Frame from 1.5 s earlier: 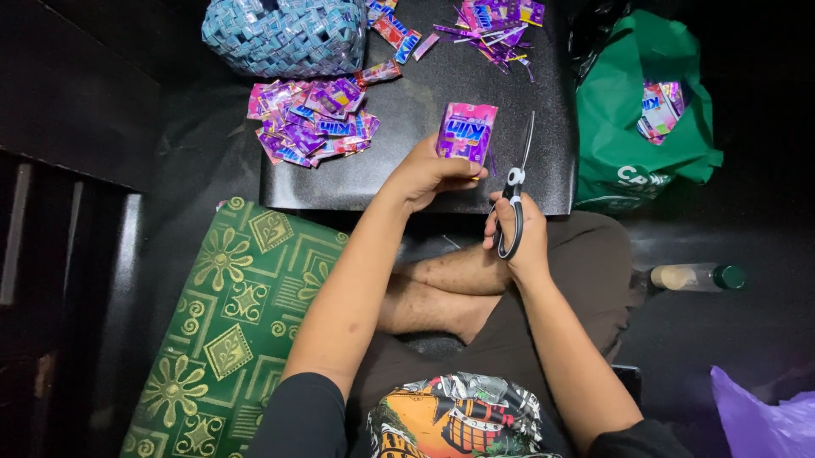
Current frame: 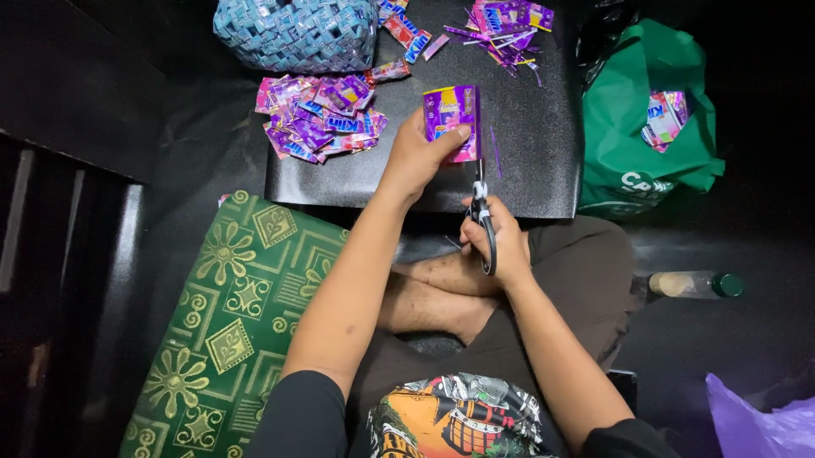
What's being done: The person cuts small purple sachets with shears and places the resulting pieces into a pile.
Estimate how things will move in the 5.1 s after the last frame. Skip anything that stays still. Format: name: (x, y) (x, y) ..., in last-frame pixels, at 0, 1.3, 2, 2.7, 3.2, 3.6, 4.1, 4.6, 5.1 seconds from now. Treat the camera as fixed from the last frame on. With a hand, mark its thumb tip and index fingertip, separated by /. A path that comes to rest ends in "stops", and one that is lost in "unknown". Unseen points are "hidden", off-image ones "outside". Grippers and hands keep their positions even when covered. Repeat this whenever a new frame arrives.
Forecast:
black and white scissors: (480, 197) (478, 198) (479, 197) (479, 197) (484, 194) (483, 195) (486, 193) (489, 188) (506, 167)
purple sachet: (451, 122) (452, 123) (452, 123) (453, 123) (464, 131) (464, 132) (468, 136) (469, 143) (460, 132)
left hand: (469, 125)/(452, 117) (470, 127)/(454, 120) (469, 128)/(453, 120) (470, 128)/(454, 120) (482, 138)/(466, 123) (477, 140)/(465, 123) (484, 147)/(471, 128) (486, 154)/(476, 136) (485, 156)/(470, 134)
right hand: (462, 221)/(464, 203) (465, 221)/(463, 209) (465, 219)/(462, 210) (463, 219)/(461, 211) (470, 212)/(466, 207) (468, 212)/(464, 207) (470, 208)/(465, 207) (473, 202)/(469, 202) (488, 181)/(488, 185)

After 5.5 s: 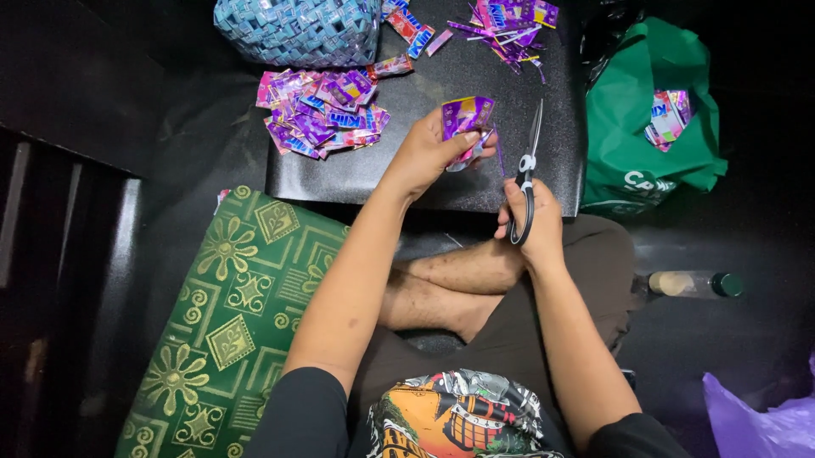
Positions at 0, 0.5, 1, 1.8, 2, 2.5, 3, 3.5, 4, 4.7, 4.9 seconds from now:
black and white scissors: (526, 170) (520, 176) (508, 183) (476, 197) (491, 189) (491, 181) (492, 176) (494, 176) (493, 176) (476, 207) (480, 202)
purple sachet: (467, 125) (466, 124) (462, 117) (455, 105) (459, 113) (454, 113) (459, 117) (460, 124) (462, 126) (463, 108) (472, 122)
left hand: (484, 138)/(478, 117) (486, 143)/(468, 109) (461, 119)/(456, 113) (449, 119)/(440, 101) (453, 124)/(447, 105) (451, 122)/(442, 103) (454, 127)/(450, 105) (457, 133)/(454, 109) (460, 135)/(456, 112) (451, 121)/(445, 106) (462, 128)/(453, 110)
right hand: (509, 182)/(505, 185) (503, 189)/(500, 189) (492, 197)/(489, 197) (463, 220)/(462, 206) (474, 210)/(472, 199) (477, 202)/(476, 194) (477, 196)/(477, 191) (475, 196)/(476, 192) (476, 194)/(476, 191) (466, 227)/(461, 217) (468, 223)/(464, 212)

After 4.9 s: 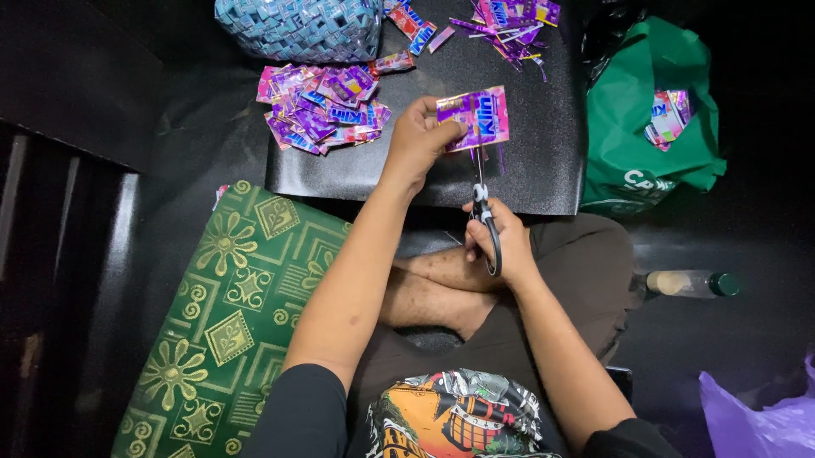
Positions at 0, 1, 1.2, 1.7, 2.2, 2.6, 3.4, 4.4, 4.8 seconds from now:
black and white scissors: (480, 200) (475, 191) (475, 192) (477, 187) (479, 182) (472, 179) (554, 123) (567, 115) (580, 107)
purple sachet: (472, 120) (474, 123) (472, 124) (475, 135) (476, 140) (472, 140) (489, 144) (443, 126) (463, 145)
purple sachet half with Klin logo: hidden hidden hidden hidden hidden hidden hidden (448, 103) (498, 145)
left hand: (463, 126)/(454, 108) (462, 133)/(455, 111) (462, 133)/(454, 112) (463, 142)/(460, 121) (467, 146)/(466, 124) (462, 144)/(461, 123) (488, 162)/(479, 136) (448, 119)/(439, 120) (478, 151)/(467, 139)
right hand: (467, 220)/(464, 210) (463, 212)/(461, 205) (463, 213)/(461, 206) (465, 205)/(461, 201) (466, 199)/(465, 196) (459, 198)/(458, 194) (538, 154)/(557, 141) (540, 150)/(552, 147) (505, 162)/(525, 136)

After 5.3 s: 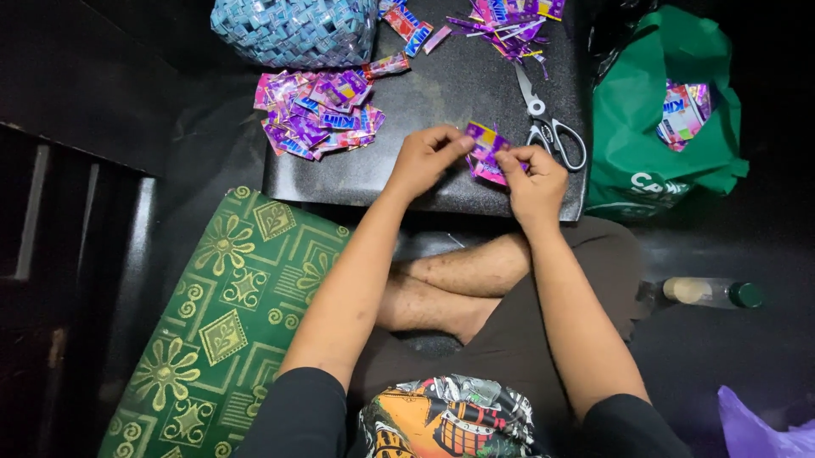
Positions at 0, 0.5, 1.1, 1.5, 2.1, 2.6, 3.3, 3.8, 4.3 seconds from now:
purple sachet: (483, 141) (449, 131) (448, 122) (448, 119) (468, 131) (467, 127) (487, 49) (475, 61) (475, 61)
purple sachet half with Klin logo: (492, 170) (514, 25) hidden hidden hidden hidden hidden (525, 17) (467, 126)
left hand: (474, 140)/(468, 144) (453, 143)/(445, 113) (449, 118)/(454, 145) (443, 115)/(452, 136) (460, 127)/(469, 115) (458, 123)/(462, 118) (465, 157)/(482, 119) (466, 149)/(468, 110) (452, 123)/(449, 100)
right hand: (501, 150)/(504, 155) (518, 35)/(524, 8) (459, 125)/(459, 121) (451, 135)/(454, 130) (469, 125)/(479, 138) (459, 132)/(473, 130) (525, 23)/outside (511, 37)/(541, 13) (475, 118)/(478, 118)

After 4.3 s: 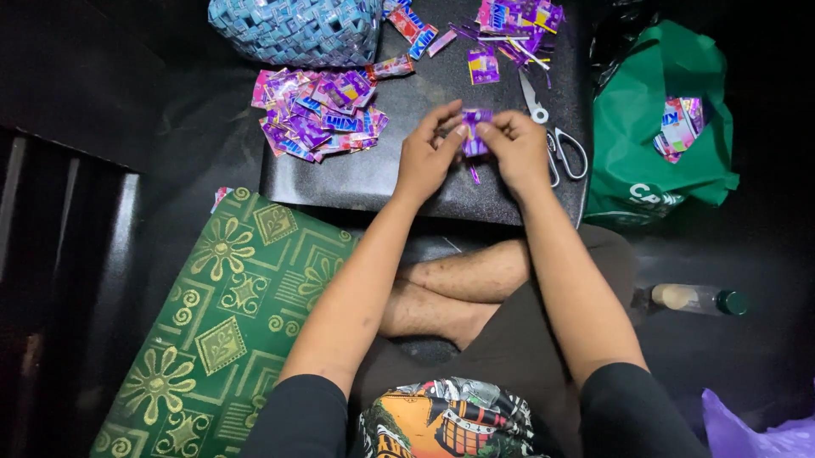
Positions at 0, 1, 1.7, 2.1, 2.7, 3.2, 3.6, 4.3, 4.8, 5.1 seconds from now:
black and white scissors: (544, 122) (544, 122) (544, 122) (544, 122) (544, 122) (544, 122) (545, 126) (452, 145) (389, 116) (380, 113)
purple sachet half with Klin logo: (475, 132) (481, 130) (481, 135) (481, 131) (483, 143) (498, 66) stops
left hand: (460, 129)/(458, 105) (469, 139)/(459, 122) (465, 126)/(448, 113) (461, 122)/(445, 113) (455, 131)/(445, 115) (457, 148)/(477, 124) (454, 128)/(458, 112) (458, 122)/(464, 126) (385, 99)/(409, 123) (374, 100)/(400, 120)
right hand: (481, 125)/(484, 125) (472, 145)/(483, 145) (478, 138)/(476, 128) (474, 141)/(477, 124) (474, 138)/(478, 117) (520, 86)/(513, 75) (528, 157)/(561, 127) (472, 155)/(480, 140) (487, 81)/(467, 77) (510, 25)/(499, 20)

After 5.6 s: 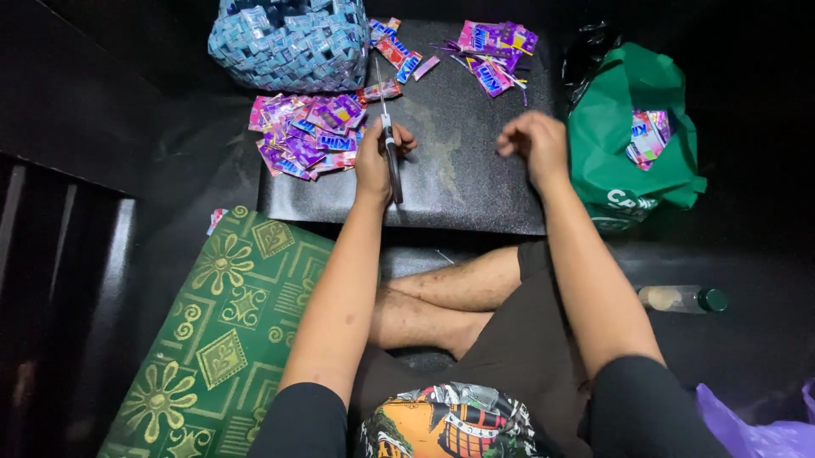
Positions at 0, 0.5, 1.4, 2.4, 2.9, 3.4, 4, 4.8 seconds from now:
black and white scissors: (387, 130) (394, 132) (457, 152) (457, 171) (494, 179) (498, 199) (466, 215) (465, 208)
pink and white sachet: hidden hidden hidden (431, 132) (410, 128) (422, 122) (435, 135) (434, 135)
left hand: (375, 120)/(399, 140) (383, 120)/(410, 137) (459, 159)/(447, 151) (422, 134)/(418, 123) (421, 131)/(413, 136) (441, 139)/(415, 126) (460, 151)/(432, 128) (458, 150)/(433, 129)
right hand: (518, 125)/(508, 131) (537, 25)/(524, 44) (614, 150)/(615, 143) (484, 162)/(484, 143) (469, 223)/(491, 201) (483, 240)/(495, 208) (453, 247)/(452, 220) (448, 234)/(452, 215)

